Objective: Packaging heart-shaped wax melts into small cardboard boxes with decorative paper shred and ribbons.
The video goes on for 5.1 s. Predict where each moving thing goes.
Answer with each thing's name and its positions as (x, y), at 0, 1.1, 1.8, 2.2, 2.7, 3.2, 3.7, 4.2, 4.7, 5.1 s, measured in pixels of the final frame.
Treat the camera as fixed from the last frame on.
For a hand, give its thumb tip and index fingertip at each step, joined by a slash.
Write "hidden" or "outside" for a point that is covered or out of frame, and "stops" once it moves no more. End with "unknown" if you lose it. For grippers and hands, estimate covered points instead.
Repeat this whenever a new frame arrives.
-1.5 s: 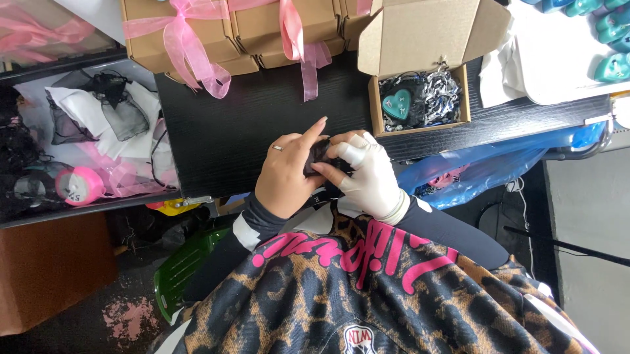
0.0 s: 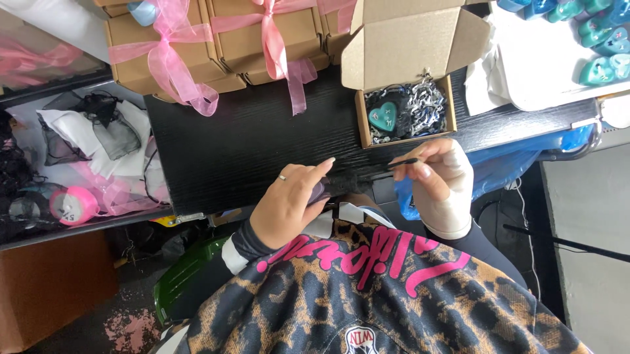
small brown cardboard box: (406, 98) (406, 98) (381, 106) (369, 113) (367, 110) (363, 112) (367, 113) (368, 115) (369, 122) (362, 139)
purple heart wax melt in black mesh pouch: (325, 187) (368, 167) (395, 120) (375, 136) (377, 131) (378, 131) (378, 129) (384, 138) (384, 138) (379, 145)
teal heart wax melt in black mesh pouch: (383, 117) (383, 117) (383, 117) (383, 117) (383, 117) (383, 117) (347, 130) (346, 137) (346, 142) (333, 148)
left hand: (324, 200)/(329, 159) (373, 170)/(388, 150) (355, 153)/(350, 149) (347, 161)/(345, 157) (348, 159)/(348, 158) (348, 159)/(345, 159) (357, 161)/(354, 140) (377, 171)/(368, 126) (361, 175)/(289, 107) (353, 178)/(308, 108)
right hand: (418, 166)/(424, 156) (369, 177)/(362, 148) (401, 120)/(408, 98) (374, 132)/(384, 121) (379, 123)/(389, 118) (381, 147)/(388, 118) (379, 148)/(381, 120) (416, 135)/(438, 94) (414, 137)/(448, 52) (392, 187)/(406, 93)

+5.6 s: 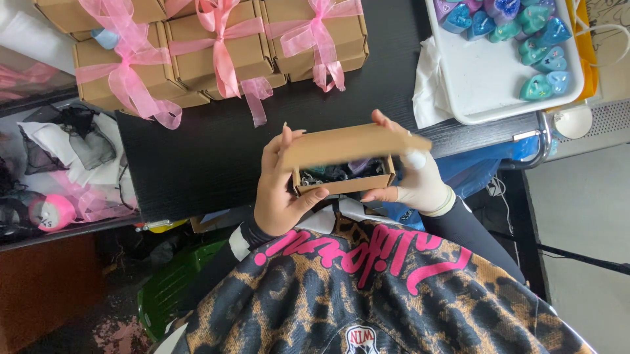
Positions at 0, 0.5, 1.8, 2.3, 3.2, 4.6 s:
small brown cardboard box: (345, 160) (347, 176) (343, 166) (346, 136) (352, 131) (352, 131)
left hand: (331, 192)/(302, 134) (339, 202)/(318, 164) (336, 195)/(298, 130) (347, 171)/(310, 105) (369, 193)/(368, 180) (360, 185)/(365, 182)
right hand: (364, 201)/(380, 124) (378, 203)/(376, 146) (382, 190)/(372, 191) (420, 173)/(465, 173) (411, 181)/(405, 175) (389, 185)/(395, 183)

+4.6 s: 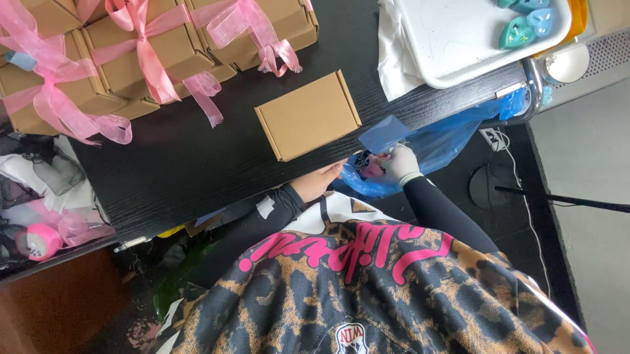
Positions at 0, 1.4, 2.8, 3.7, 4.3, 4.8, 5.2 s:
small brown cardboard box: (308, 115) (308, 115) (310, 93) (274, 140) (293, 165) (284, 138) (276, 133)
sheer pink ribbon: (374, 165) (343, 170) (262, 131) (276, 197) (265, 217) (328, 111) (326, 109)
left hand: (339, 166)/(347, 162) (304, 195)/(315, 198) (224, 161)/(227, 149) (259, 157)/(272, 145) (269, 169)/(272, 135) (271, 138)/(248, 125) (262, 136)/(231, 129)
right hand: (373, 161)/(380, 158) (388, 148)/(389, 155) (321, 138)/(331, 61) (280, 215)/(297, 120) (302, 126)/(278, 108) (349, 88)/(338, 43) (363, 83)/(353, 44)

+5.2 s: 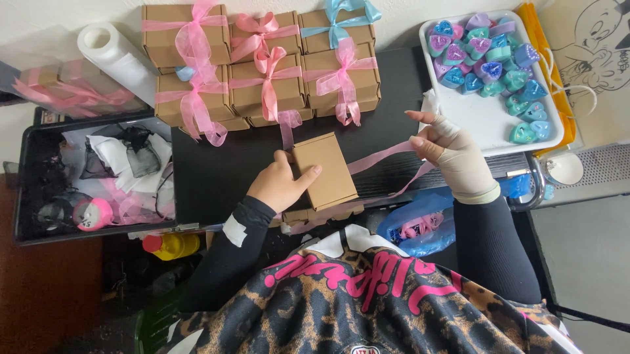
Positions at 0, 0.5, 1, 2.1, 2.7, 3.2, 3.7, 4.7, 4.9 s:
small brown cardboard box: (325, 171) (323, 168) hidden (324, 171) (328, 172) (326, 163) (334, 177) (349, 175) (355, 177)
sheer pink ribbon: (376, 158) (371, 159) (375, 159) (381, 158) (386, 172) (376, 157) (346, 177) (349, 177) (352, 178)
left hand: (318, 169)/(289, 160) (271, 152)/(254, 137) (394, 181)/(389, 140) (349, 211)/(358, 160) (355, 210)/(357, 164) (353, 186)/(358, 158) (341, 181)/(348, 144) (328, 182)/(333, 149) (330, 181)/(334, 149)
right hand: (413, 143)/(408, 116) (414, 134)/(407, 117) (360, 154)/(353, 141) (412, 124)/(405, 134) (460, 164)/(444, 120) (293, 218)/(271, 198) (355, 144)/(355, 127) (358, 181)/(373, 179) (367, 195)/(380, 197)

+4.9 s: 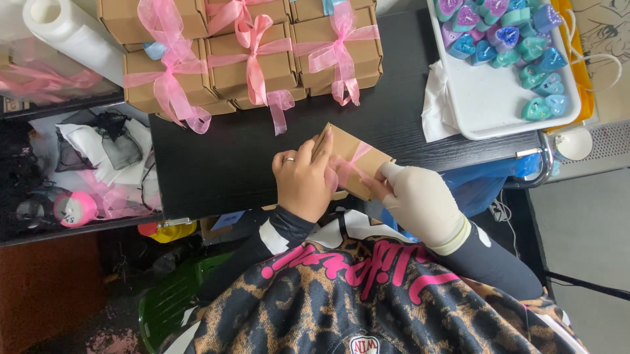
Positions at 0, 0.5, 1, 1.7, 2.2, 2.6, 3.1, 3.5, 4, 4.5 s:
small brown cardboard box: (352, 162) (352, 163) (358, 180) (347, 172) (327, 172) (327, 175) (328, 183) (325, 178) (334, 187) (325, 176)
sheer pink ribbon: (349, 164) (347, 166) (359, 183) (352, 173) (330, 175) (331, 177) (329, 183) (327, 179) (334, 189) (329, 179)
left hand: (326, 167)/(329, 133) (320, 165)/(326, 132) (287, 181)/(295, 163) (275, 235)/(319, 187) (286, 150)/(318, 159) (279, 147)/(315, 152) (286, 146)/(316, 150) (280, 141)/(313, 148) (289, 143)/(321, 154) (283, 141)/(311, 145)
right hand: (366, 183)/(380, 184) (374, 184)/(376, 198) (396, 190)/(411, 204) (393, 170)/(415, 178) (372, 179)/(385, 185) (384, 181)/(377, 184) (377, 194)/(339, 174) (370, 194)/(354, 179) (381, 206)/(346, 176) (370, 194)/(358, 189)

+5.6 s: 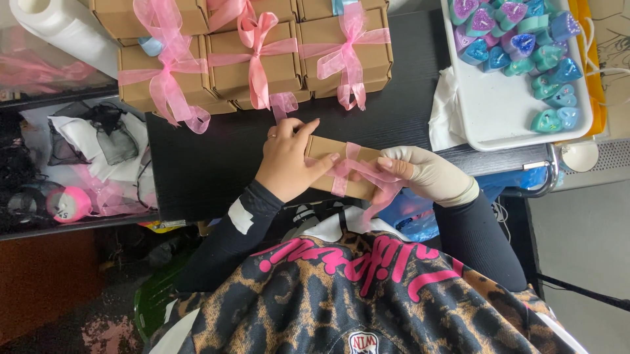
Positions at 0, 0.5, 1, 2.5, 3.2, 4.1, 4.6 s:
small brown cardboard box: (343, 168) (343, 163) (343, 165) (349, 163) (343, 157) (343, 157) (350, 143)
sheer pink ribbon: (349, 167) (365, 171) (344, 165) (350, 162) (348, 158) (353, 153) (362, 160)
left hand: (333, 159)/(314, 119) (365, 203)/(367, 187) (308, 162)/(304, 131) (347, 173)/(351, 144) (337, 160)/(343, 112) (350, 159)/(340, 102) (349, 145)/(374, 115)
right hand: (386, 159)/(379, 176) (385, 154)/(367, 170) (382, 159)/(363, 172) (395, 184)/(392, 199) (385, 159)/(400, 153) (347, 182)/(357, 167) (436, 246)/(446, 234)

